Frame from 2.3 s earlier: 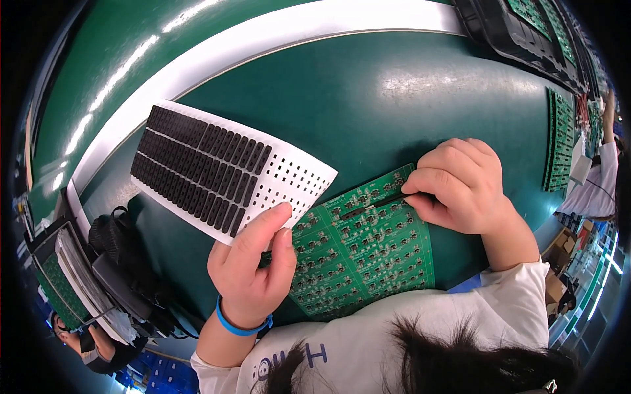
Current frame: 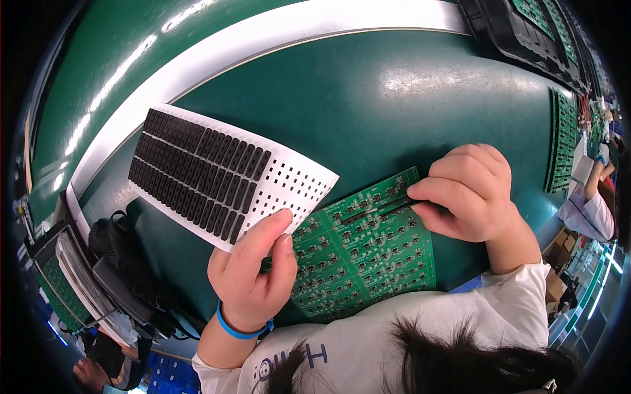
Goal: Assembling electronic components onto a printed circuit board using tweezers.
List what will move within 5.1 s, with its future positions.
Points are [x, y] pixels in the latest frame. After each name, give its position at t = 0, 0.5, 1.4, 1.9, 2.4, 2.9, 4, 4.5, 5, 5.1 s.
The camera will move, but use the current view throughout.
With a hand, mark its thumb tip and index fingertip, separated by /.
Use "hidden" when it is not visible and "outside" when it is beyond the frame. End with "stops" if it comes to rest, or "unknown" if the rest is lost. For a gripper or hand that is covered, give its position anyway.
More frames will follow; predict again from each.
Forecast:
white backing sheet of black foam pads: hidden [229, 175] [313, 163] [300, 172] [301, 176] [245, 160] [237, 167] [235, 166] [233, 170] [232, 170]
black tweezers: [402, 204] [396, 202] [385, 195] [397, 179] [390, 189] [402, 196] [400, 209] [396, 209] stops
black oblong foam pad: hidden hidden hidden [339, 197] [342, 204] [372, 208] [369, 220] [366, 220] [364, 223] [362, 223]
right hand: [424, 190]/[425, 181] [423, 193]/[425, 186] [395, 204]/[389, 176] [412, 175]/[417, 166] [411, 180]/[414, 171] [422, 187]/[427, 178] [424, 200]/[424, 189] [425, 198]/[423, 188] [422, 208]/[419, 195] [422, 205]/[417, 193]

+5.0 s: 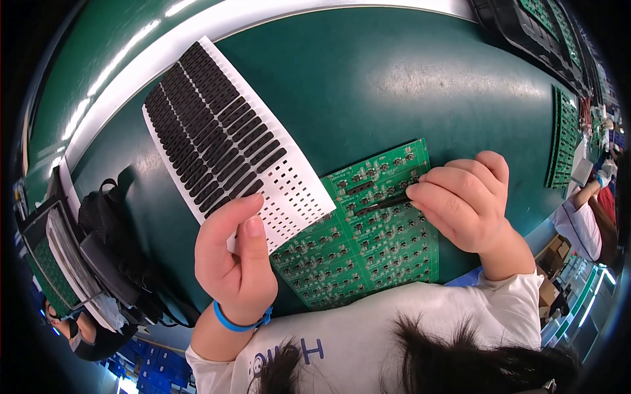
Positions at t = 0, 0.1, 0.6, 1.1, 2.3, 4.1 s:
white backing sheet of black foam pads: [235, 148] [233, 148] [231, 150] [272, 150] [214, 128] [217, 133]
black tweezers: [397, 201] [397, 201] [409, 197] [348, 168] [361, 212] [369, 219]
black oblong foam pad: hidden hidden [248, 194] [288, 207] [309, 231] [317, 236]
left hand: [254, 218]/[253, 196] [254, 219]/[250, 196] [252, 219]/[221, 180] [298, 214]/[241, 144] [291, 172]/[229, 114] [299, 181]/[235, 124]
right hand: [426, 198]/[424, 184] [426, 195]/[423, 182] [434, 188]/[432, 179] [374, 162]/[367, 147] [390, 203]/[383, 196] [399, 211]/[391, 203]

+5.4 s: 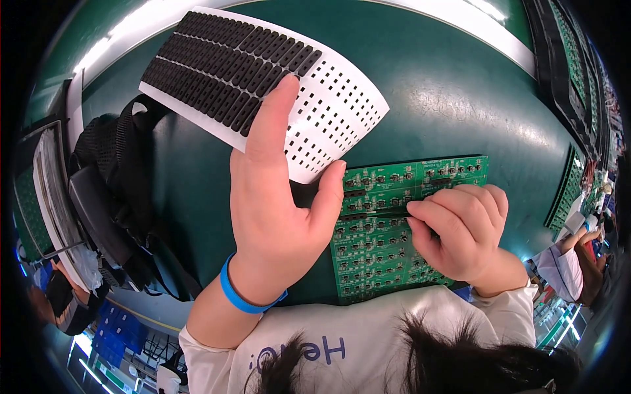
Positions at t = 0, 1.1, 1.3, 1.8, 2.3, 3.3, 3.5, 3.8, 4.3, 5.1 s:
white backing sheet of black foam pads: [266, 87] [263, 92] [270, 88] [357, 171] [359, 168] [255, 137] [254, 144] [251, 154] [246, 158] [238, 164]
black tweezers: [393, 212] [391, 213] [393, 208] [406, 196] [400, 204] [400, 213] [400, 218] [400, 222] [398, 223] [396, 229]
black oblong foam pad: [355, 216] [353, 217] [366, 203] stops
black oblong foam pad: hidden hidden hidden [337, 233] [346, 233] [368, 217] [368, 223] [367, 228] [366, 228] [358, 230]
left hand: [331, 160]/[292, 80] [326, 161]/[288, 86] [311, 160]/[286, 86] [360, 235]/[346, 139] [365, 233]/[361, 155] [335, 222]/[331, 147] unknown
right hand: [423, 213]/[423, 202] [422, 217]/[420, 206] [422, 209]/[420, 200] [424, 194]/[439, 184] [419, 206]/[426, 201] [424, 213]/[425, 205] [425, 217]/[426, 209] [427, 223]/[426, 215] [428, 224]/[423, 216] [426, 229]/[423, 220]

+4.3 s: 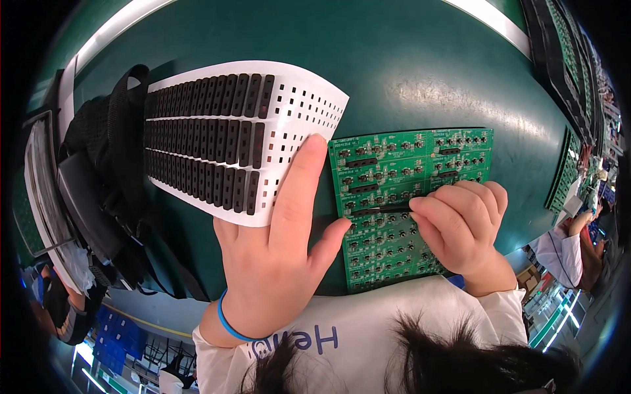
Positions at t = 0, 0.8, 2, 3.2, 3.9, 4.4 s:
white backing sheet of black foam pads: [239, 143] [231, 149] [332, 148] [248, 111] [247, 119] hidden
black tweezers: [397, 208] [397, 214] [421, 158] [386, 211] [388, 219] [387, 218]
black oblong foam pad: [366, 212] [358, 214] hidden [357, 199] stops
black oblong foam pad: hidden hidden [374, 165] [357, 215] [358, 220] [357, 221]
right hand: [428, 208]/[424, 198] [426, 213]/[424, 202] [430, 161]/[440, 148] [415, 207]/[413, 203] [418, 216]/[416, 209] [418, 218]/[415, 210]

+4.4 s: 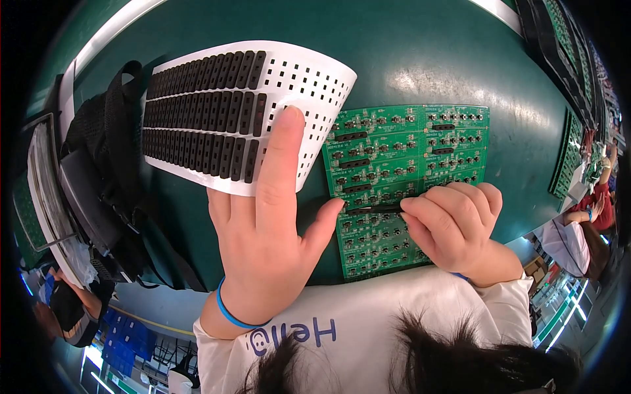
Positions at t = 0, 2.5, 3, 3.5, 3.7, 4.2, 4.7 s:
white backing sheet of black foam pads: hidden [247, 120] [246, 119] [245, 119] [244, 118] [254, 132] [244, 148]

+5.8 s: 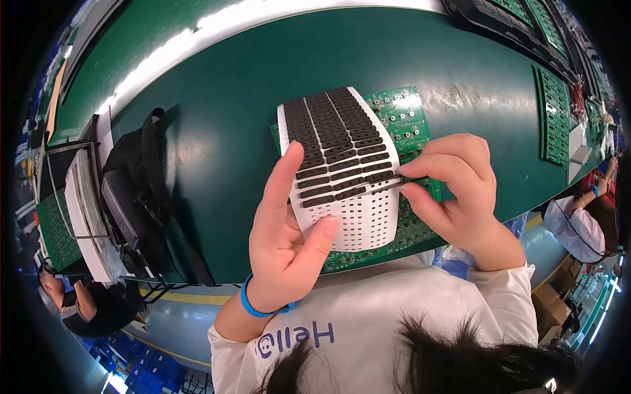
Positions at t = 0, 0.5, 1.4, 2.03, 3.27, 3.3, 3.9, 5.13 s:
white backing sheet of black foam pads: [340, 163] [337, 167] [255, 151] [252, 162] [246, 167] [246, 167] [246, 168] [309, 147]
black tweezers: [394, 183] [388, 190] [397, 182] [402, 189] [396, 191] [396, 191] [402, 191] [360, 196]
black oblong foam pad: [350, 193] [343, 198] [367, 188] [371, 198] [365, 199] [364, 199] [363, 199] hidden
left hand: [337, 218]/[299, 135] [323, 209]/[320, 157] [327, 211]/[286, 152] [325, 222]/[279, 162] [320, 227]/[271, 167] [320, 227]/[271, 167] [316, 227]/[268, 170] [328, 231]/[307, 170]
right hand: [409, 185]/[413, 168] [418, 185]/[414, 171] [424, 180]/[422, 165] [423, 188]/[424, 172] [420, 189]/[419, 174] [420, 190]/[420, 175] [424, 189]/[424, 172] [387, 197]/[389, 175]

